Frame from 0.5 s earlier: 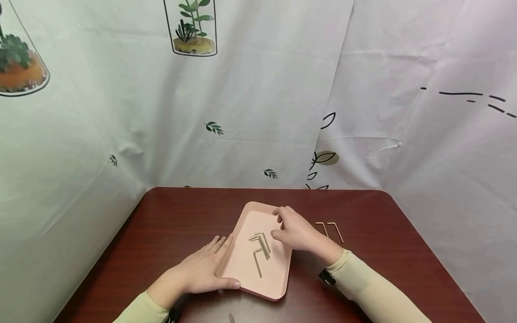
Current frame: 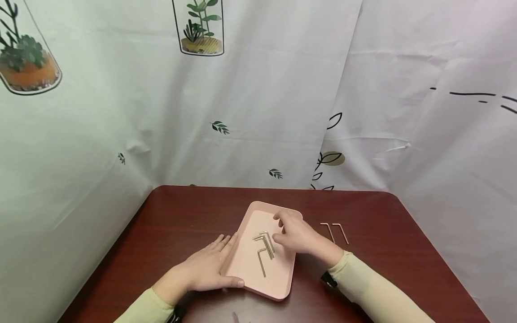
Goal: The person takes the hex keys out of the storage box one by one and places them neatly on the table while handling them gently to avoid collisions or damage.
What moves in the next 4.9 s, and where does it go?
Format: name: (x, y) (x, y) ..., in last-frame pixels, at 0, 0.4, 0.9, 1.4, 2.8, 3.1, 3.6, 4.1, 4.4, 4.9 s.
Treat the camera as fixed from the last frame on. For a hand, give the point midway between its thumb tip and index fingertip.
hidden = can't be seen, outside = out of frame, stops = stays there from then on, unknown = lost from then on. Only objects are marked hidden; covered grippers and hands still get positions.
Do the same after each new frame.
metal L-shaped hex key: (269, 238) (269, 238) (269, 238) (269, 238) (267, 233) (266, 233) (265, 232) (266, 229) (268, 229) (270, 226)

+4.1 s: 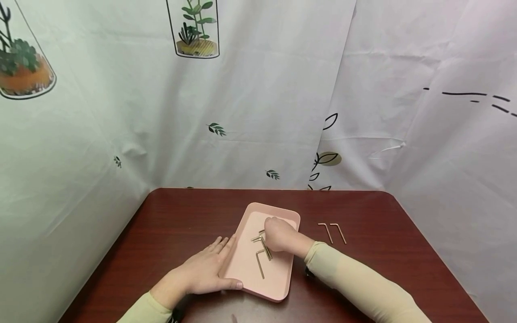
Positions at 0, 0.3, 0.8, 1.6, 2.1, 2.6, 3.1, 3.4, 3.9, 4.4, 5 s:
metal L-shaped hex key: (264, 231) (265, 230) (267, 227) (276, 224) (283, 222) (290, 222) (296, 221) (299, 221) (306, 220) (314, 220) (322, 220)
right hand: (267, 239) (268, 237) (271, 238) (276, 232) (283, 230) (289, 228) (295, 227) (298, 227) (306, 227) (314, 227) (323, 228)

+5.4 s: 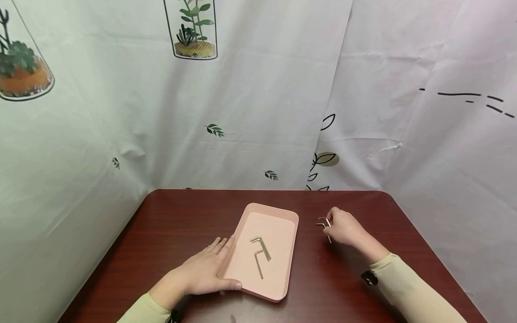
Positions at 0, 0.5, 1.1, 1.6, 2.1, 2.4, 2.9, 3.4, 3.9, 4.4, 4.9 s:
metal L-shaped hex key: (327, 221) (335, 222) (343, 222) (347, 223) (348, 223) (347, 224) (347, 224) (347, 224) (347, 224) (349, 229) (349, 229)
right hand: (328, 229) (336, 231) (344, 231) (348, 231) (351, 235) (351, 236) (350, 237) (351, 238) (351, 237) (349, 235) (336, 223)

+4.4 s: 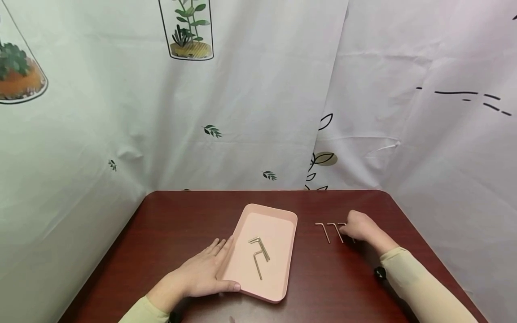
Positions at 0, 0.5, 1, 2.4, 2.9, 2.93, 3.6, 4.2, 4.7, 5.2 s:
right hand: (348, 234) (335, 223) (311, 220) (280, 231) (272, 236) (271, 237) (261, 239) (256, 241) stops

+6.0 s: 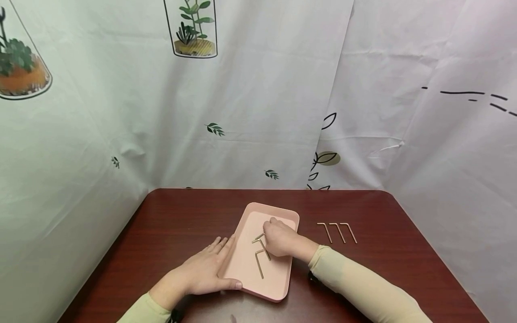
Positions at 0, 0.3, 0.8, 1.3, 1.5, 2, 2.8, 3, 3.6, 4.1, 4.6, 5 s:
metal L-shaped hex key: (264, 235) (264, 234) (265, 234) (266, 234) (265, 234) (267, 234) (273, 231) (275, 229) (283, 228) (288, 229) (296, 230) (301, 229)
right hand: (265, 241) (266, 241) (267, 240) (267, 241) (267, 240) (269, 242) (274, 240) (275, 238) (283, 237) (288, 236) (295, 237) (300, 236)

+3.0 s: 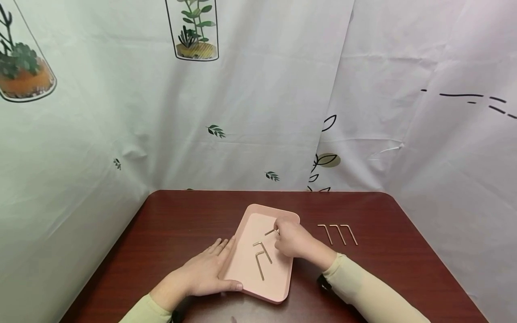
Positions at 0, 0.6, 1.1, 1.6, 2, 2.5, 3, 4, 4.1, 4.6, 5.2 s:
metal L-shaped hex key: (275, 231) (284, 230) (289, 230) (297, 231) (302, 230) (310, 229) (316, 228) (330, 225) (333, 225) (339, 226) (347, 225)
right hand: (276, 240) (283, 238) (289, 238) (296, 239) (301, 237) (308, 236) (315, 235) (330, 232) (331, 232) (339, 232) (347, 232)

